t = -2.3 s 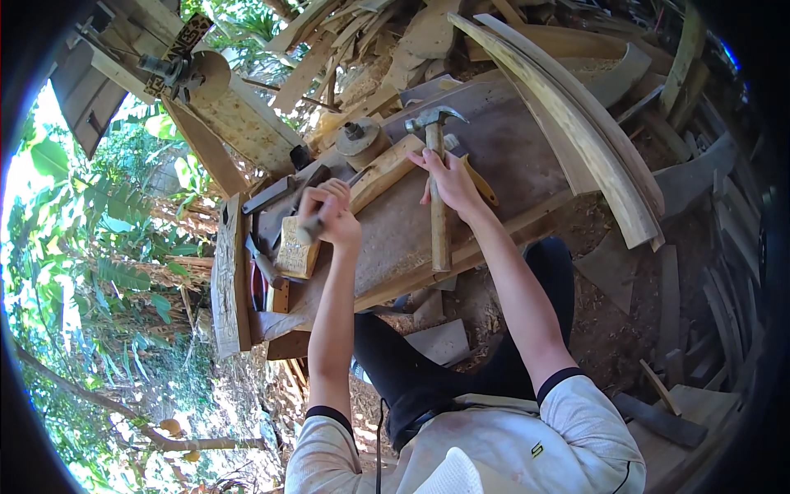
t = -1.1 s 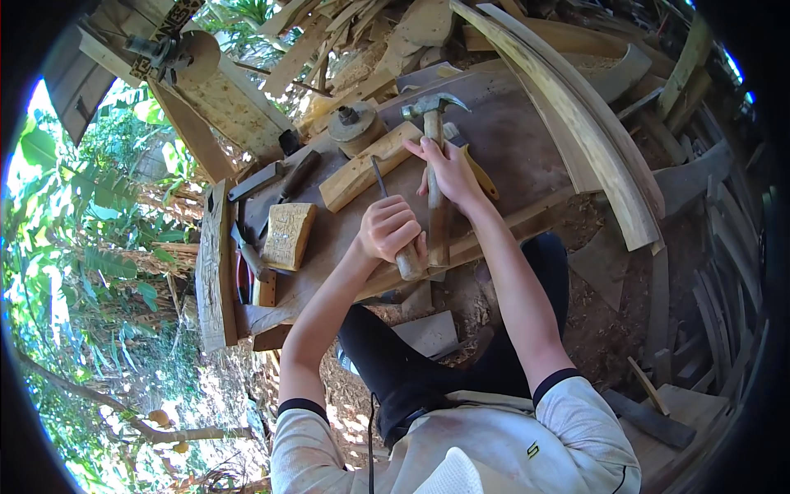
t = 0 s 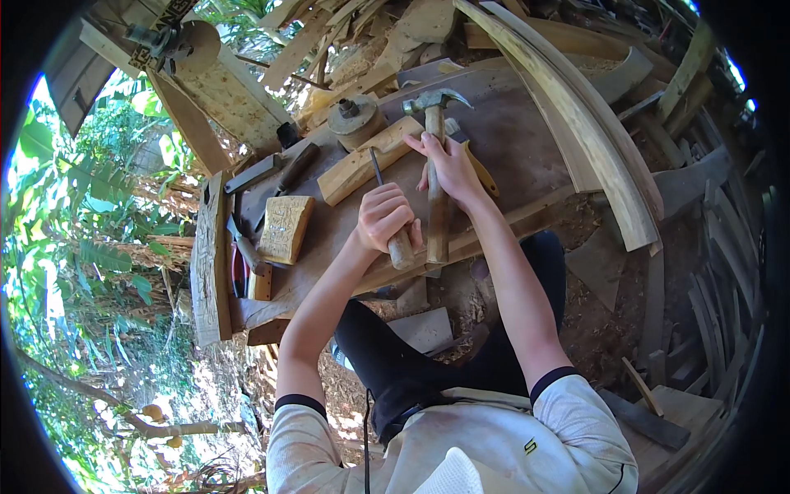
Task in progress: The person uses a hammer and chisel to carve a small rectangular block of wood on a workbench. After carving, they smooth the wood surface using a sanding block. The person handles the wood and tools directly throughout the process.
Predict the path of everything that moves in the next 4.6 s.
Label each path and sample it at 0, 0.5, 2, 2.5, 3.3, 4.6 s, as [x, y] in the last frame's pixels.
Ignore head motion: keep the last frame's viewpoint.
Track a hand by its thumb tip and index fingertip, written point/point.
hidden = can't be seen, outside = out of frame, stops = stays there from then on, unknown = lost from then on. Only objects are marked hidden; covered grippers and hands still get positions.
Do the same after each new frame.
claw hammer with wooden handle: [436, 152] [433, 151] [464, 302] [468, 310] [460, 332] [467, 315]
chisel with wooden handle: [389, 212] [388, 210] [386, 195] [387, 212] [388, 204] [391, 202]
long rectangular wood block: [369, 161] [369, 160] [341, 172] stops
left hand: [415, 216]/[402, 222] [411, 212]/[399, 216] [411, 202]/[397, 203] [413, 215]/[398, 220] [412, 206]/[398, 209] [418, 205]/[405, 210]
right hand: [426, 131]/[417, 146] [422, 131]/[412, 145] [454, 298]/[463, 291] [455, 309]/[460, 305] [442, 315]/[452, 307] [451, 310]/[458, 303]

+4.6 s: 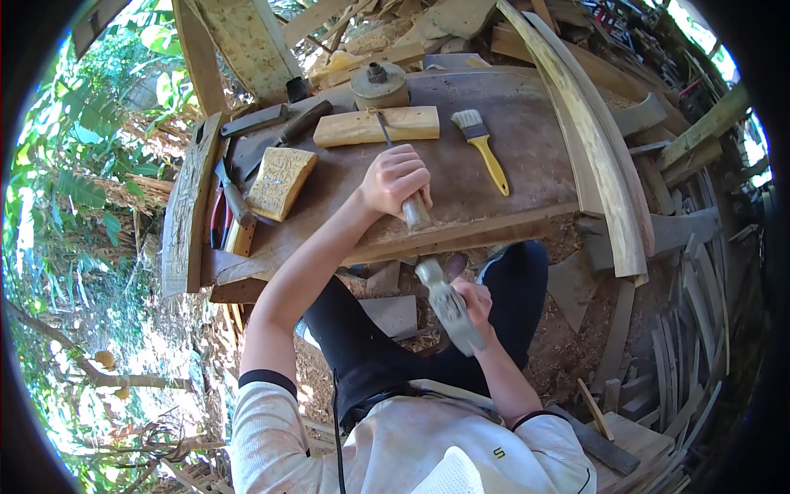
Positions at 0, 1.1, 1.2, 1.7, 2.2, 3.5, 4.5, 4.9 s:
claw hammer with wooden handle: [452, 306] [447, 331] [448, 296] [443, 300] [446, 305] [440, 309] [435, 278] [444, 298]
left hand: [427, 186]/[415, 188] [425, 185]/[412, 189] [428, 189]/[413, 187] [422, 182]/[413, 185] [420, 188]/[409, 190] [424, 192]/[407, 192] [417, 182]/[404, 181] [413, 176]/[403, 177]
right hand: [436, 299]/[446, 292] [432, 313]/[443, 307] [434, 298]/[444, 294] [433, 296]/[443, 290] [428, 301]/[439, 294] [424, 300]/[435, 294] [432, 283]/[442, 283] [431, 279]/[440, 280]

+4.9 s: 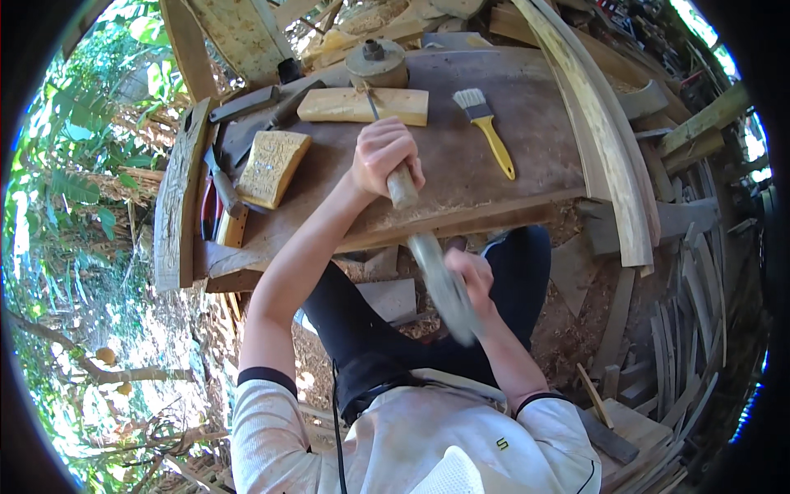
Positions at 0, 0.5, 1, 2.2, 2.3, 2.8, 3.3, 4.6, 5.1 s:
claw hammer with wooden handle: [447, 287] [450, 285] [480, 285] [491, 284] [495, 285] [497, 286] [497, 288] [520, 366] [511, 347]
chisel with wooden handle: [389, 152] [389, 151] [390, 189] [415, 178] [414, 184] [386, 193] [364, 198] [442, 215] [442, 207]
long rectangular wood block: [363, 106] [363, 106] [363, 106] [422, 138] [430, 131] [413, 136] [400, 142] [408, 150] [408, 150]
left hand: [413, 158]/[402, 160] [414, 156]/[403, 156] [425, 186]/[407, 196] [472, 189]/[438, 131] [464, 190]/[442, 128] [445, 204]/[417, 147] [425, 202]/[406, 154] [479, 215]/[456, 225] [471, 203]/[452, 214]
right hand: [433, 267]/[442, 268] [429, 275]/[437, 269] [453, 293]/[453, 292] [482, 293]/[472, 297] [486, 295]/[473, 298] [491, 292]/[478, 293] [491, 298]/[478, 295] [493, 355]/[499, 345] [486, 330]/[489, 324]

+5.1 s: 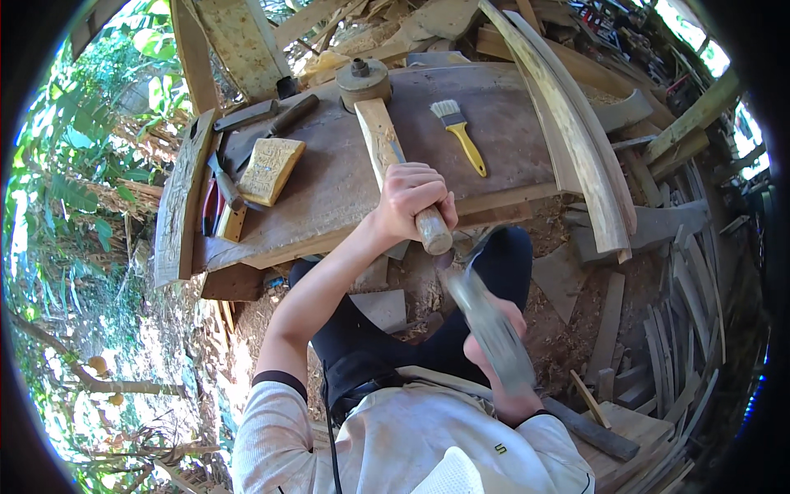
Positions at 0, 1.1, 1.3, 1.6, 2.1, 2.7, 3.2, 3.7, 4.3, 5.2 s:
claw hammer with wooden handle: [490, 331] [491, 320] [496, 320] [500, 324] [529, 346] [525, 329] [507, 314] [512, 323] [505, 331] [488, 256]
chisel with wooden handle: [416, 198] [423, 209] [429, 221] [428, 213] [423, 183] [430, 194] [431, 206] [425, 193] [429, 191] [382, 199]
left hand: [443, 194]/[425, 203] [457, 213]/[431, 220] [468, 228]/[437, 233] [458, 210]/[441, 222] [459, 188]/[441, 190] [463, 201]/[445, 202] [463, 219]/[441, 215] [455, 193]/[437, 199] [458, 200]/[441, 199] [402, 204]/[390, 207]
right hand: [464, 316]/[467, 310] [457, 319]/[464, 306] [459, 327]/[468, 306] [465, 323]/[473, 309] [496, 337]/[488, 316] [475, 305]/[485, 294] [467, 304]/[480, 298] [478, 322]/[482, 320] [460, 309]/[475, 297] [465, 261]/[462, 258]

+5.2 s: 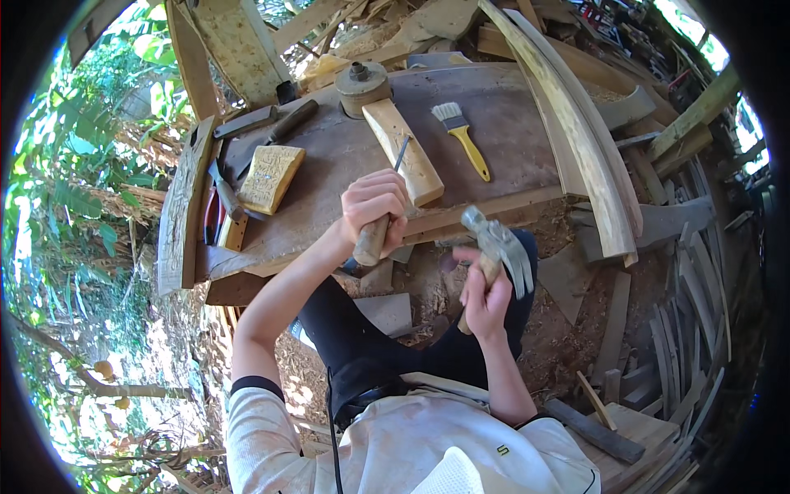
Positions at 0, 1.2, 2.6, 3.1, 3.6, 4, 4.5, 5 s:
claw hammer with wooden handle: [491, 261] [485, 251] [499, 313] [490, 321] [493, 324] [491, 322] [488, 327] [477, 318]
chisel with wooden handle: [383, 206] [411, 216] [403, 212] [416, 214] [422, 216] [423, 217] [427, 218] [422, 205]
left hand: [402, 210]/[391, 214] [435, 222]/[420, 223] [428, 206]/[415, 214] [440, 212]/[428, 219] [448, 217]/[433, 225] [451, 221]/[436, 228] [454, 221]/[439, 226] [445, 207]/[436, 214]
right hand: [469, 266]/[466, 262] [483, 263]/[459, 259] [484, 329]/[473, 310] [466, 333]/[464, 324] [478, 333]/[470, 327] [476, 334]/[467, 327] [473, 337]/[462, 322] [465, 331]/[468, 323]

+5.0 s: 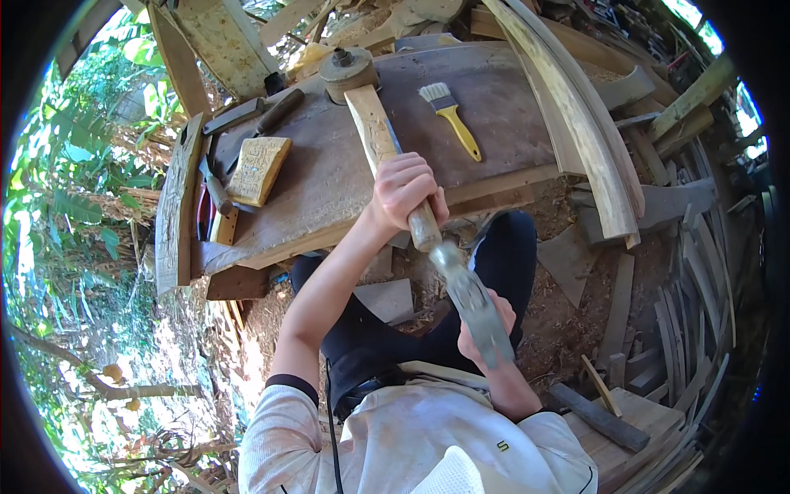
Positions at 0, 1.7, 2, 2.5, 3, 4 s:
claw hammer with wooden handle: [473, 305] [476, 332] [489, 323] [469, 325] [503, 289] [463, 231]
chisel with wooden handle: [410, 189] [406, 187] [406, 187] [406, 180] [407, 152] [399, 135]
left hand: [435, 190]/[424, 197] [427, 182]/[416, 188] [429, 190]/[413, 192] [430, 186]/[415, 186] [431, 151]/[416, 155] [423, 138]/[410, 139]
right hand: [460, 319]/[463, 310] [446, 306]/[457, 296] [459, 293]/[463, 287] [441, 303]/[450, 294] [467, 289]/[462, 289] [443, 243]/[445, 240]

